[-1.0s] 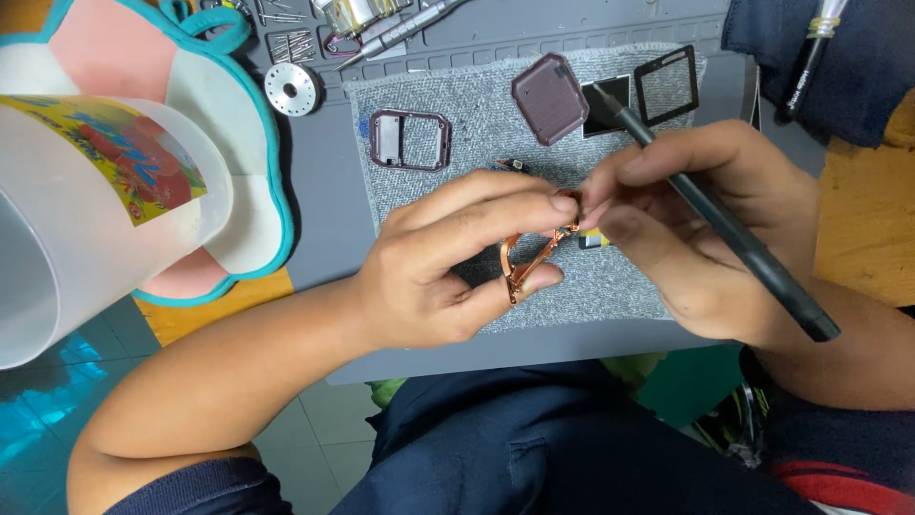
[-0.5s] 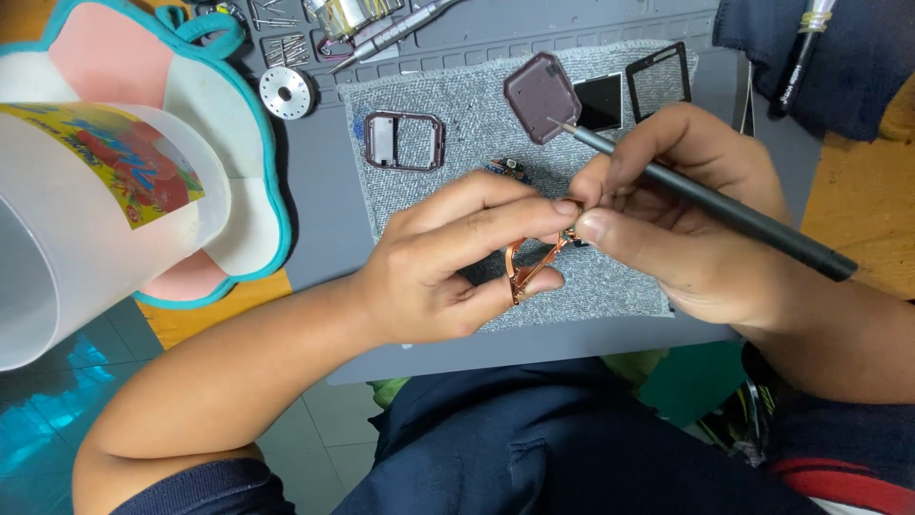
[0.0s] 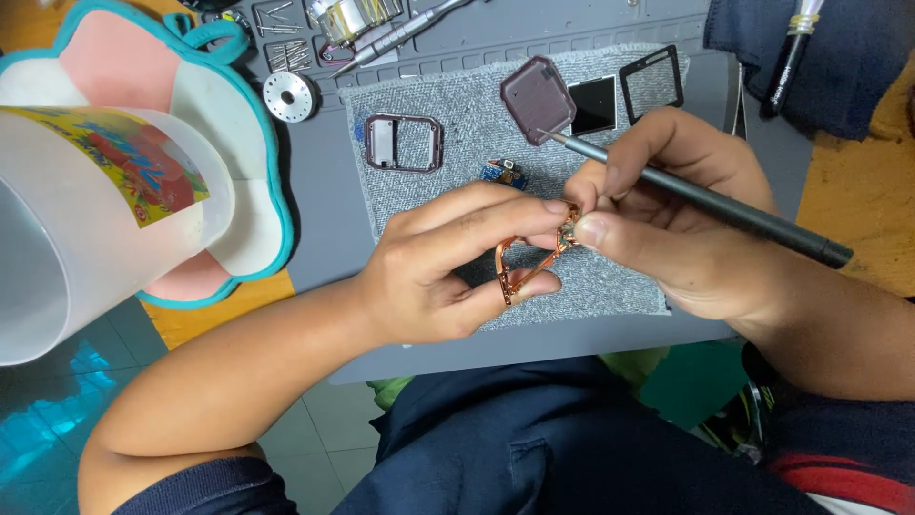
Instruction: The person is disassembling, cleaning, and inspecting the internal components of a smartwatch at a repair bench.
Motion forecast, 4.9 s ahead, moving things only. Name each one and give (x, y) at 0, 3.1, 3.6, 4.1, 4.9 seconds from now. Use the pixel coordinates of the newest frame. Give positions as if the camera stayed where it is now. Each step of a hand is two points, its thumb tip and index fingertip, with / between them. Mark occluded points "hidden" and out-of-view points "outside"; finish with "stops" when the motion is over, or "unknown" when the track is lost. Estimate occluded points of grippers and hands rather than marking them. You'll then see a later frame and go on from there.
copper watch frame: (535, 255) (484, 295) stops
dark gray precision screwdriver: (703, 197) (683, 202) stops
blue circuit board: (503, 175) (494, 214) (502, 204) (482, 187) (490, 170)
pink-bristled brush with black handle: (791, 51) (791, 51) (783, 75) (783, 252) hidden
left hand: (553, 286)/(558, 217) (510, 223)/(477, 179) (505, 229)/(510, 167) (460, 192)/(517, 146) (465, 191)/(520, 126)

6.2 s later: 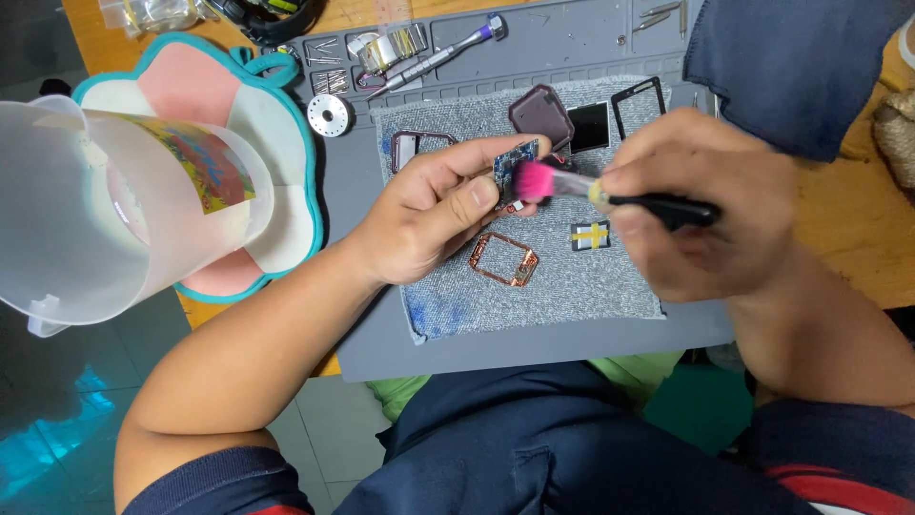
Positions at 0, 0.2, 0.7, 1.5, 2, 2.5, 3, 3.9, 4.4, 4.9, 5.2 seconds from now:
blue circuit board: (516, 169) (527, 161) (524, 194) (535, 197) (544, 188) (537, 203) (534, 202) (546, 189) (526, 201) (533, 196) (536, 198)
pink-bristled brush with black handle: (612, 193) (620, 213) (614, 211) (631, 178) (581, 221) (626, 203) (583, 217) (597, 222) (606, 190) (619, 211) (643, 197)
left hand: (492, 193)/(538, 146) (504, 198)/(540, 141) (533, 219)/(523, 142) (539, 224)/(510, 153) (535, 213)/(515, 165) (534, 228)/(504, 194) (539, 241)/(469, 182) (549, 242)/(470, 205) (540, 240)/(470, 203) (538, 235)/(493, 214) (541, 237)/(494, 203)
right hand: (619, 203)/(606, 180) (633, 233)/(619, 192) (649, 219)/(646, 201) (704, 200)/(695, 178) (603, 231)/(601, 226) (673, 217)/(671, 198) (598, 245)/(598, 207) (607, 234)/(612, 214) (654, 236)/(652, 185) (632, 212)/(629, 211) (650, 217)/(652, 201)

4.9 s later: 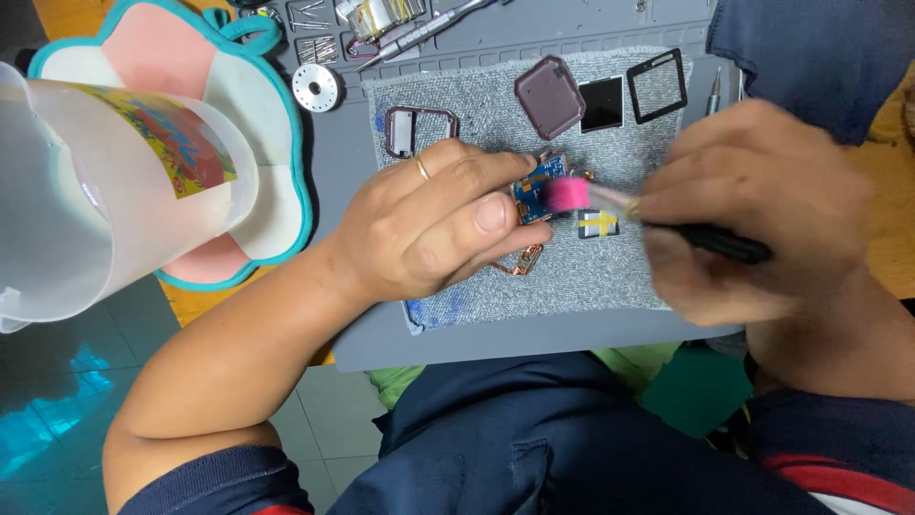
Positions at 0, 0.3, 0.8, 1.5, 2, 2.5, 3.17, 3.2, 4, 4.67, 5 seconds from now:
copper watch frame: (519, 259) (519, 259) (519, 259) (519, 259) (513, 254) (517, 240) (548, 174) (548, 173) (509, 161) (516, 190) (521, 177)
blue circuit board: (540, 189) (544, 191) (545, 197) (551, 210) (558, 207) stops
pink-bristled brush with black handle: (650, 217) (681, 204) (721, 218) (718, 156) (707, 174) (670, 187) (641, 187) (641, 188) (561, 227) (597, 189) (562, 236)
left hand: (543, 229)/(497, 213) (546, 232)/(498, 200) (542, 242)/(489, 193) (537, 213)/(560, 160) (494, 277)/(476, 228) (485, 260)/(514, 214) (500, 184)/(547, 140) (495, 175)/(548, 140) (472, 138)/(555, 113) (479, 157)/(559, 130) (478, 156)/(559, 131)
right hand: (648, 206)/(644, 205) (668, 212)/(670, 194) (742, 239)/(725, 189) (721, 176)/(734, 126) (713, 196)/(721, 147) (667, 204)/(666, 162) (654, 213)/(649, 160) (655, 216)/(649, 160) (572, 273)/(548, 221) (599, 240)/(583, 190) (571, 268)/(551, 221)

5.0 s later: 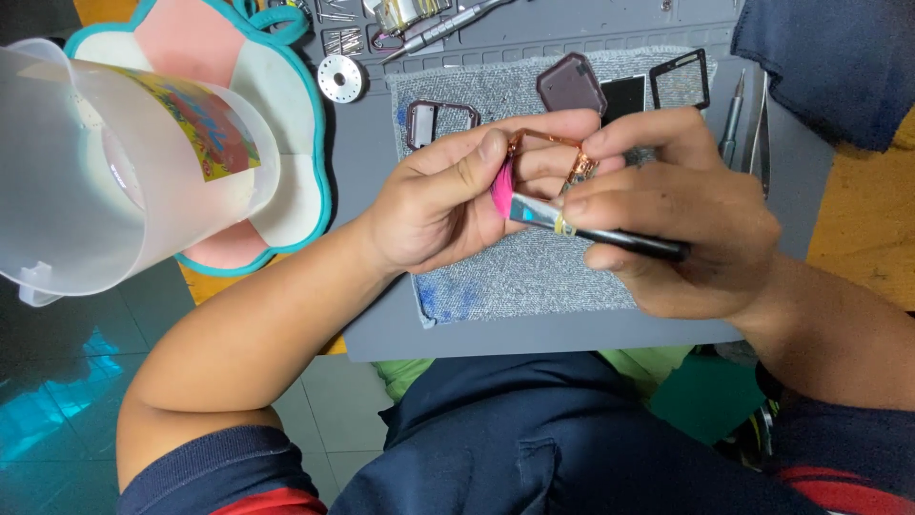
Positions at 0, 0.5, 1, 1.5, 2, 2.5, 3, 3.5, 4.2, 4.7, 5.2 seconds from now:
copper watch frame: (550, 164) (549, 169) (550, 151) (533, 138) (534, 147) (538, 156) (553, 167) (547, 161) (552, 155) (549, 153) (554, 159)
pink-bristled brush with black handle: (586, 227) (574, 248) (624, 208) (649, 206) (663, 175) (659, 180) (662, 216) (670, 204) (639, 221) (617, 233) (621, 240)
left hand: (503, 146)/(584, 124) (499, 153)/(556, 63) (499, 157)/(548, 60) (503, 185)/(494, 45) (497, 196)/(488, 55) (506, 185)/(489, 30) (529, 197)/(513, 43) (525, 183)/(510, 43) (525, 182)/(516, 46) (513, 180)/(508, 39) (516, 183)/(515, 41)
right hand: (594, 260)/(575, 213) (594, 281)/(572, 236) (631, 237)/(618, 191) (639, 229)/(648, 189) (656, 191)/(658, 150) (654, 215)/(657, 166) (609, 217)/(621, 189) (630, 202)/(627, 182) (609, 220)/(592, 211) (580, 241)/(570, 216) (577, 240)/(581, 213)

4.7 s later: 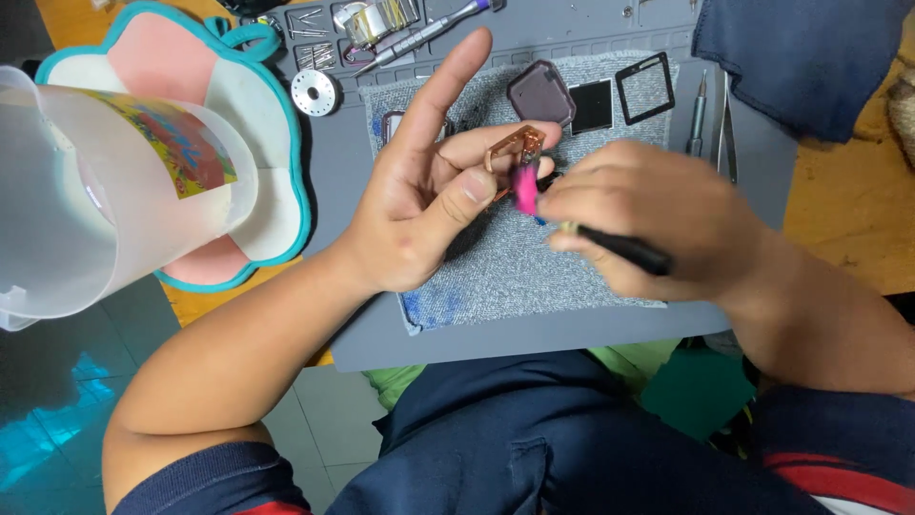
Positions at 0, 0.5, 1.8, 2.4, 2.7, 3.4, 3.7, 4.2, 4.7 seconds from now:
copper watch frame: (512, 157) (516, 163) (523, 202) (522, 200) (524, 227) (530, 231) (502, 190) (509, 218) (511, 224)
blue circuit board: (550, 201) (550, 201) (550, 201) (550, 201) (550, 201) (550, 201) (550, 201) (548, 204) (577, 173)
pink-bristled brush with black handle: (589, 232) (591, 239) (688, 218) (610, 235) (602, 235) (615, 236) (699, 159) (584, 174) (656, 130)
left hand: (479, 185)/(470, 51) (482, 188)/(477, 52) (542, 262)/(504, 111) (550, 216)/(525, 141) (544, 244)/(547, 170) (548, 248)/(546, 176) (517, 200)/(520, 154) (509, 185)/(480, 210) (517, 187)/(473, 214)
right hand: (554, 241)/(543, 218) (550, 241)/(551, 214) (637, 228)/(624, 189) (570, 231)/(579, 239) (561, 234)/(565, 238) (569, 220)/(564, 216) (652, 189)/(642, 136) (564, 185)/(563, 184) (607, 160)/(617, 135)

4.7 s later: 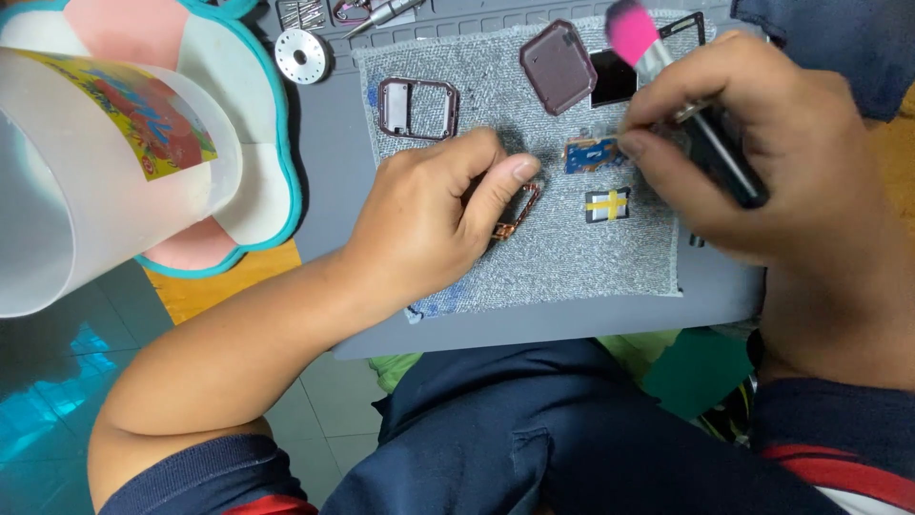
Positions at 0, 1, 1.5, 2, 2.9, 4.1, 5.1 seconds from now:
blue circuit board: (592, 153) (555, 174) (538, 163) (543, 137) (525, 148) stops
pink-bristled brush with black handle: (686, 104) (661, 128) (705, 124) (620, 134) (658, 143) (677, 214) (653, 135)
tiny copper button: (595, 154) (595, 154) (595, 154) (585, 168) (561, 202) hidden hidden
left hand: (524, 169)/(474, 199) (533, 187)/(530, 175) (509, 175)/(501, 181) (518, 144)/(511, 136) (557, 203)/(552, 184) (539, 210)/(547, 184) (532, 196)/(533, 192)
right hand: (627, 138)/(640, 109) (595, 171)/(632, 138) (659, 120)/(647, 120) (628, 155)/(605, 160) (573, 207)/(610, 162) (623, 203)/(589, 185) (554, 208)/(554, 213)

